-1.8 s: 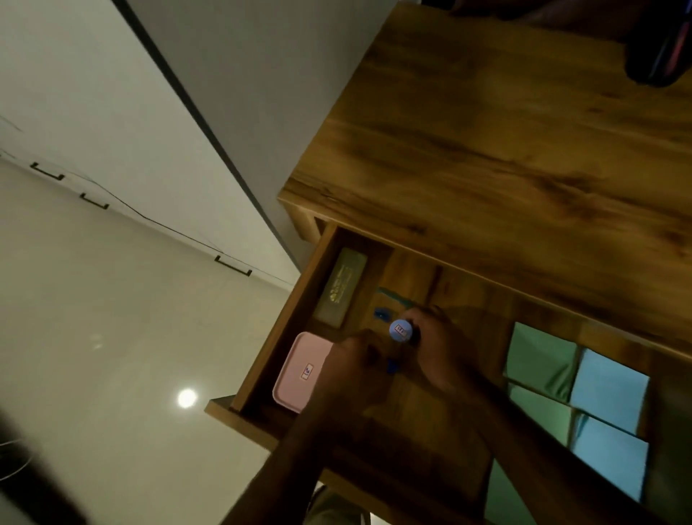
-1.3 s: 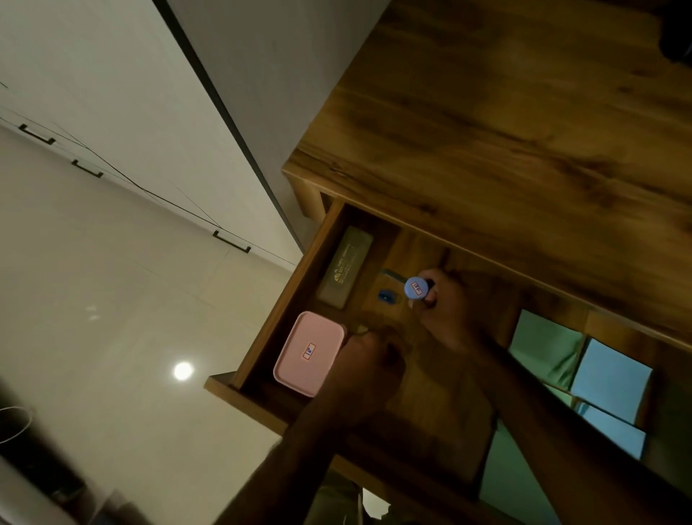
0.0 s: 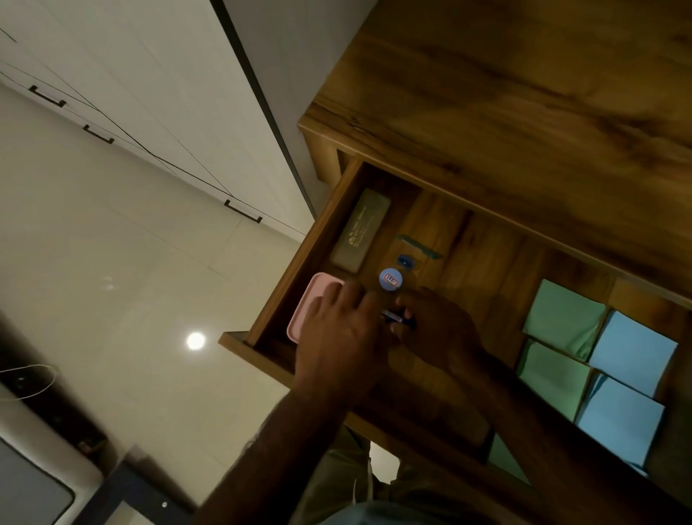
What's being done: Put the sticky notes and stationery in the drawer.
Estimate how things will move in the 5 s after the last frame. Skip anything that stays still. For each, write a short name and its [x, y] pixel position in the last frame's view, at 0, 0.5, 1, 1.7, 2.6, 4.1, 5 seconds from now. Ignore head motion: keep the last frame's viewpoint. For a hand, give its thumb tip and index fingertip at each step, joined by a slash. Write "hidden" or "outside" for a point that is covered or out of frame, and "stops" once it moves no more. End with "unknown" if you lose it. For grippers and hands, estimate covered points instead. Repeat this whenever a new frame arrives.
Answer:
blue glue stick with yellow end: [394, 316] [386, 313] hidden hidden [378, 307] [379, 307] [395, 312]
pink lidded box: [311, 304] [325, 298] [314, 316] stops
left hand: [385, 338]/[378, 305] [345, 348]/[342, 290] [406, 336]/[408, 306] [414, 338]/[418, 309] [415, 344]/[421, 320] [415, 345]/[420, 324] unknown
right hand: [391, 323]/[395, 306] [393, 325]/[395, 307] [420, 270]/[423, 249] [424, 247]/[416, 242] [425, 242]/[417, 237] [417, 245]/[416, 236] [472, 444]/[472, 395]

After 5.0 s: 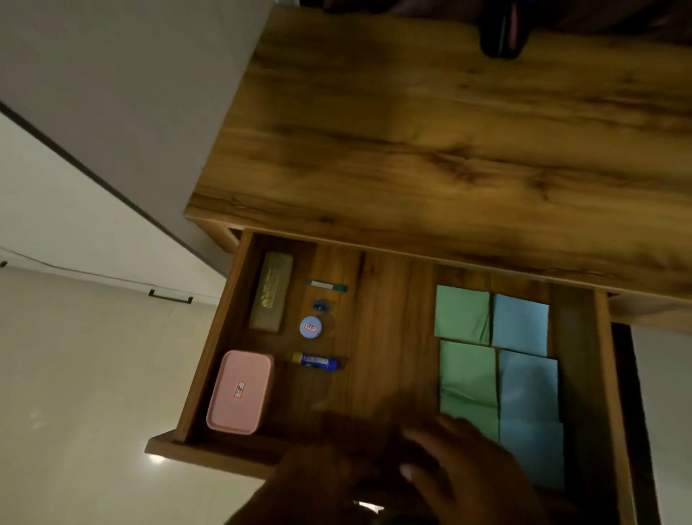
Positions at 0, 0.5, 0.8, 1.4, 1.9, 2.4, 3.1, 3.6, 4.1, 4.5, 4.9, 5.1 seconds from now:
wooden desk drawer: [400, 373] [401, 355] [402, 344] [404, 323] [411, 299] [412, 287] [413, 281] [412, 275] [418, 274] stops

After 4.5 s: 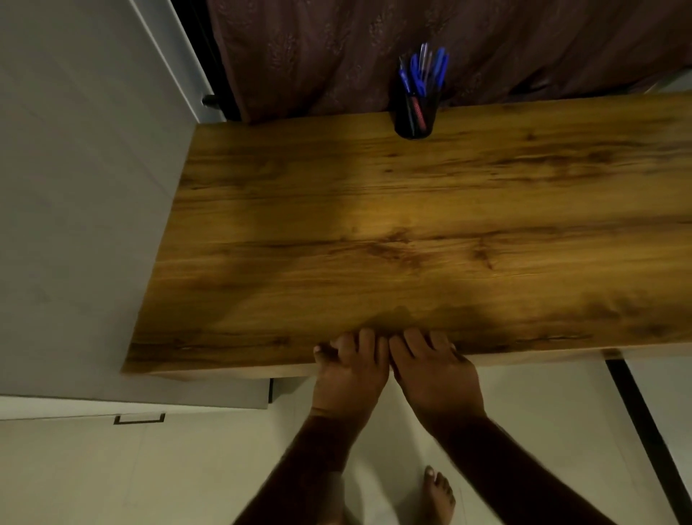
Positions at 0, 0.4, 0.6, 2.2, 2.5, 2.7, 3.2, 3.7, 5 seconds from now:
black pen holder with blue pens: [417, 103] [417, 103] [417, 103] [417, 103] [417, 103] [417, 103] [420, 108] [437, 108] [637, 135]
left hand: [359, 365]/[362, 354] [354, 383]/[363, 359] [362, 387]/[367, 354] [436, 140]/[404, 100] [419, 141]/[385, 106] unknown
right hand: [400, 358]/[402, 344] [401, 362]/[400, 348] [406, 375]/[402, 357] [469, 145]/[480, 89] [438, 126]/[460, 81] [440, 122]/[446, 94] [430, 99]/[426, 97] [442, 125]/[453, 78] [642, 148]/[671, 111]

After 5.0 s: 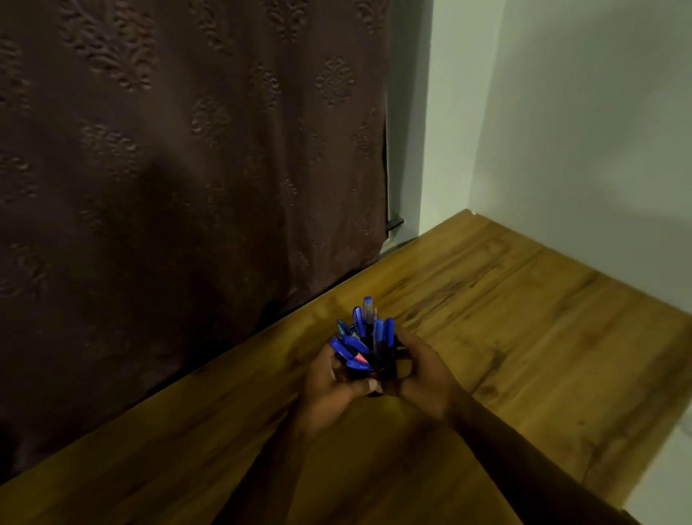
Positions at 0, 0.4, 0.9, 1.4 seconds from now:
black pen holder with blue pens: [367, 352] [417, 306] [448, 258] [454, 245]
left hand: [373, 392]/[362, 351] [427, 336]/[413, 300] [456, 282]/[445, 253] [462, 265]/[450, 240]
right hand: [369, 383]/[373, 332] [417, 329]/[424, 285] [450, 273]/[454, 238] [457, 261]/[464, 226]

